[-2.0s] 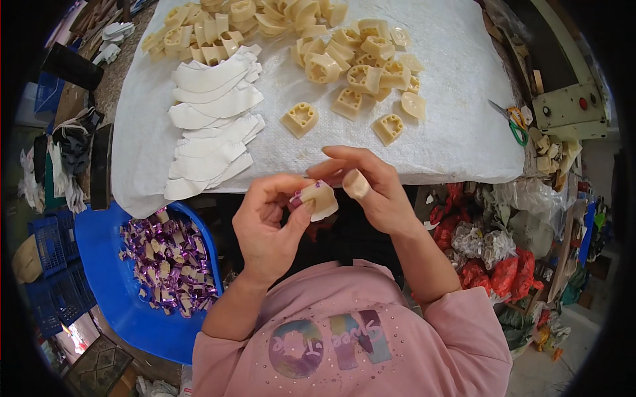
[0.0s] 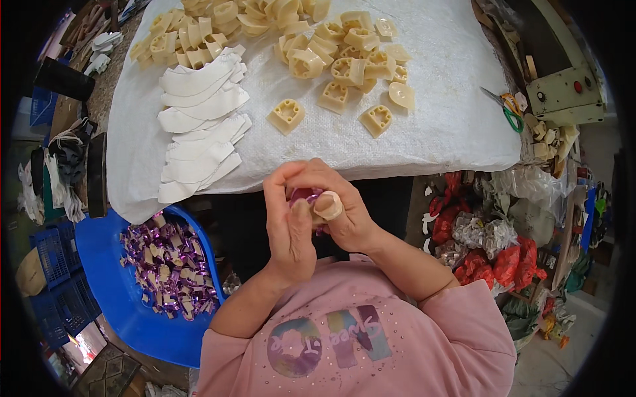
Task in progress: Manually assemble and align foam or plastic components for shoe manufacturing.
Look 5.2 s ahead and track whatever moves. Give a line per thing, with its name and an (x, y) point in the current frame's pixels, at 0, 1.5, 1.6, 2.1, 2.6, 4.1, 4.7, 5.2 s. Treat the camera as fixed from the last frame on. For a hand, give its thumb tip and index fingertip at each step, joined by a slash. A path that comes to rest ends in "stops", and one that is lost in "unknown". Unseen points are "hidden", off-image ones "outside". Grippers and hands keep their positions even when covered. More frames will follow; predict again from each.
left hand: (296, 205)/(289, 158) (307, 211)/(303, 174) (310, 211)/(309, 177) (329, 205)/(304, 187) (315, 188)/(291, 181) (187, 190)/(159, 176) stops
right hand: (307, 203)/(288, 194) (320, 175)/(320, 182) (315, 191)/(319, 185) (319, 183)/(304, 184) (315, 181)/(302, 171) (203, 174)/(198, 168) (201, 178)/(197, 171) (268, 99)/(268, 89)

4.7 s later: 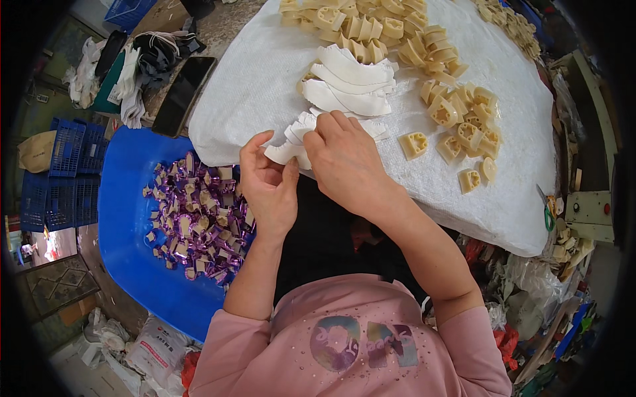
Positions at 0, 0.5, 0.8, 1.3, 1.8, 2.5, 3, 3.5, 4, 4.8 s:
beige plastic heel block: (469, 181) (469, 181) (469, 181) (469, 181) (465, 183) (418, 223) (416, 220) (409, 208) (405, 205) (410, 242)
curved purple foil strip with white backing: hidden (389, 122) (467, 142) (388, 189) (381, 178) (388, 195) (386, 204) (391, 199) (393, 210) (407, 204)
left hand: (296, 158)/(271, 130) (290, 157)/(269, 133) (272, 157)/(258, 132) (390, 182)/(396, 172) (376, 175)/(386, 160) (385, 191)/(401, 189) (393, 205)/(404, 197) (382, 199)/(385, 184) (394, 211)/(400, 197) (416, 229)/(407, 225)
right hand: (319, 157)/(318, 148) (413, 125)/(414, 117) (479, 157)/(480, 149) (456, 197)/(468, 183) (465, 198)/(474, 177) (414, 221)/(439, 214) (416, 218)/(438, 209) (417, 220)/(424, 209) (409, 227)/(414, 222) (401, 239)/(405, 232)

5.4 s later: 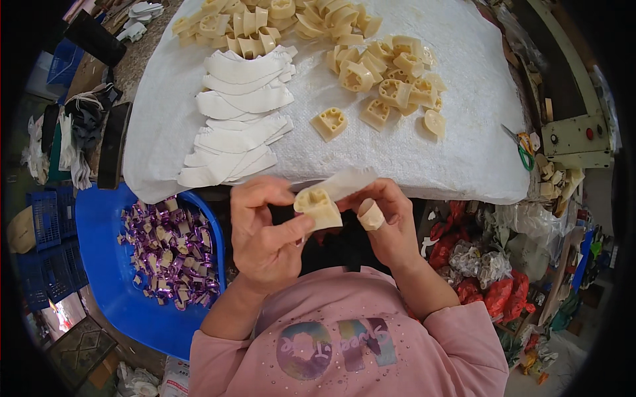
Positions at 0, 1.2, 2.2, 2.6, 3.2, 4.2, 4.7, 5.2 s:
beige plastic heel block: (318, 207) (344, 224) (352, 215) (353, 202) (344, 219) (325, 199) (336, 204) (338, 209)
curved purple foil strip with white backing: (336, 186) (331, 216) (332, 209) (338, 201) (334, 210) (313, 196) (331, 220) (338, 224)
left hand: (303, 214)/(310, 218) (341, 227)/(338, 233) (342, 207)/(335, 204) (346, 237)/(348, 211) (327, 217)/(341, 170) (283, 194)/(306, 147) (340, 220)/(334, 183) (342, 216)/(332, 188)
right hand: (357, 203)/(350, 190) (339, 220)/(332, 191) (347, 210)/(353, 199) (355, 214)/(353, 168) (346, 204)/(331, 193) (343, 196)/(325, 165) (355, 184)/(343, 191) (350, 185)/(338, 185)

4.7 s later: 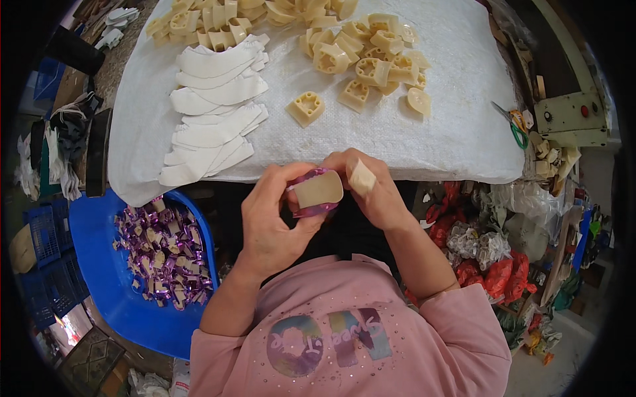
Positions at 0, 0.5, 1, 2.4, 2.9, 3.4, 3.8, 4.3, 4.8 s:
curved purple foil strip with white backing: (314, 208) (322, 212) (324, 195) hidden hidden hidden hidden hidden hidden
curved purple foil strip with white backing: hidden hidden hidden hidden hidden hidden (240, 113) (277, 161) (251, 164)
left hand: (324, 208)/(314, 170) (326, 204)/(312, 176) (326, 191)/(300, 176) (190, 184)/(179, 171) (203, 169)/(188, 154) (206, 166)/(190, 155) (205, 168)/(187, 150) (293, 192)/(296, 155) (234, 166)/(255, 145)
right hand: (336, 169)/(325, 177) (332, 171)/(320, 172) (337, 171)/(313, 164) (229, 131)/(216, 123) (211, 136)/(205, 127) (194, 139)/(196, 132) (251, 89)/(251, 79) (292, 158)/(281, 133) (331, 123)/(317, 93)

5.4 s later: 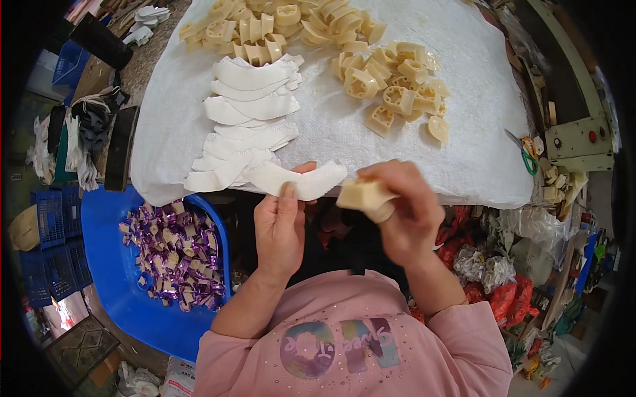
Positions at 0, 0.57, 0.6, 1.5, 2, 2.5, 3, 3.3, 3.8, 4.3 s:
beige plastic heel block: (362, 195) (346, 210) (345, 210) (335, 197) (348, 214) (346, 213) (335, 216) (348, 216) (340, 210) (354, 216)
curved purple foil strip with white backing: (296, 182) (307, 195) (306, 195) (316, 205) (332, 210) (337, 230) (350, 193) (354, 203) (327, 219) (340, 211)
left hand: (289, 185)/(309, 165) (309, 206)/(334, 183) (310, 207)/(333, 184) (313, 207)/(319, 192) (328, 213)/(327, 201) (342, 219)/(335, 219) (325, 228)/(330, 225) (335, 228)/(338, 229) (328, 222)/(328, 221) (340, 221)/(336, 216)
right hand: (360, 199)/(373, 171) (347, 208)/(358, 192) (347, 208)/(356, 193) (349, 215)/(346, 209) (344, 219)/(343, 208) (347, 224)/(342, 216) (372, 204)/(358, 190) (379, 208)/(357, 199) (368, 206)/(343, 196) (344, 197)/(335, 177)

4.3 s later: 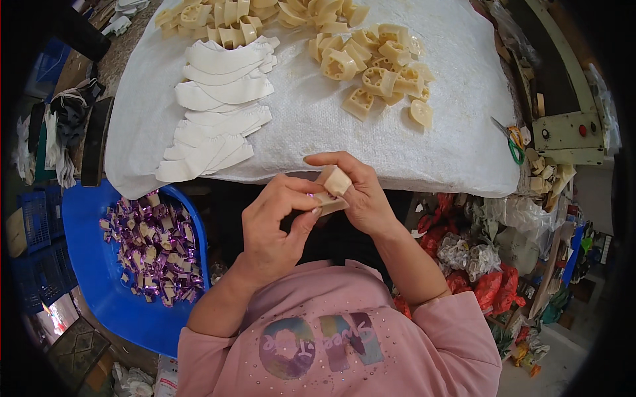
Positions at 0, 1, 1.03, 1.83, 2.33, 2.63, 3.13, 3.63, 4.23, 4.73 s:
beige plastic heel block: (329, 203) (321, 190) (321, 191) (323, 206) (310, 196) (303, 194) (305, 190) (309, 198) (318, 202) (313, 193)
curved purple foil strip with white backing: (314, 198) (334, 196) (334, 197) (313, 196) (303, 183) (298, 186) (291, 184) (306, 214) (319, 217) (324, 203)
left hand: (314, 209)/(309, 204) (317, 200)/(311, 193) (315, 201)/(311, 195) (298, 209)/(318, 154) (298, 195)/(293, 148) (293, 195)/(288, 151) (314, 206)/(290, 144) (324, 214)/(307, 171) (331, 205)/(311, 178) (331, 191)/(300, 177)
right hand: (318, 183)/(309, 163) (338, 203)/(327, 169) (338, 198)/(326, 159) (331, 188)/(315, 172) (323, 199)/(295, 169) (312, 203)/(296, 175) (335, 167)/(307, 155) (342, 175)/(323, 185) (338, 177)/(323, 183) (346, 175)/(310, 169)

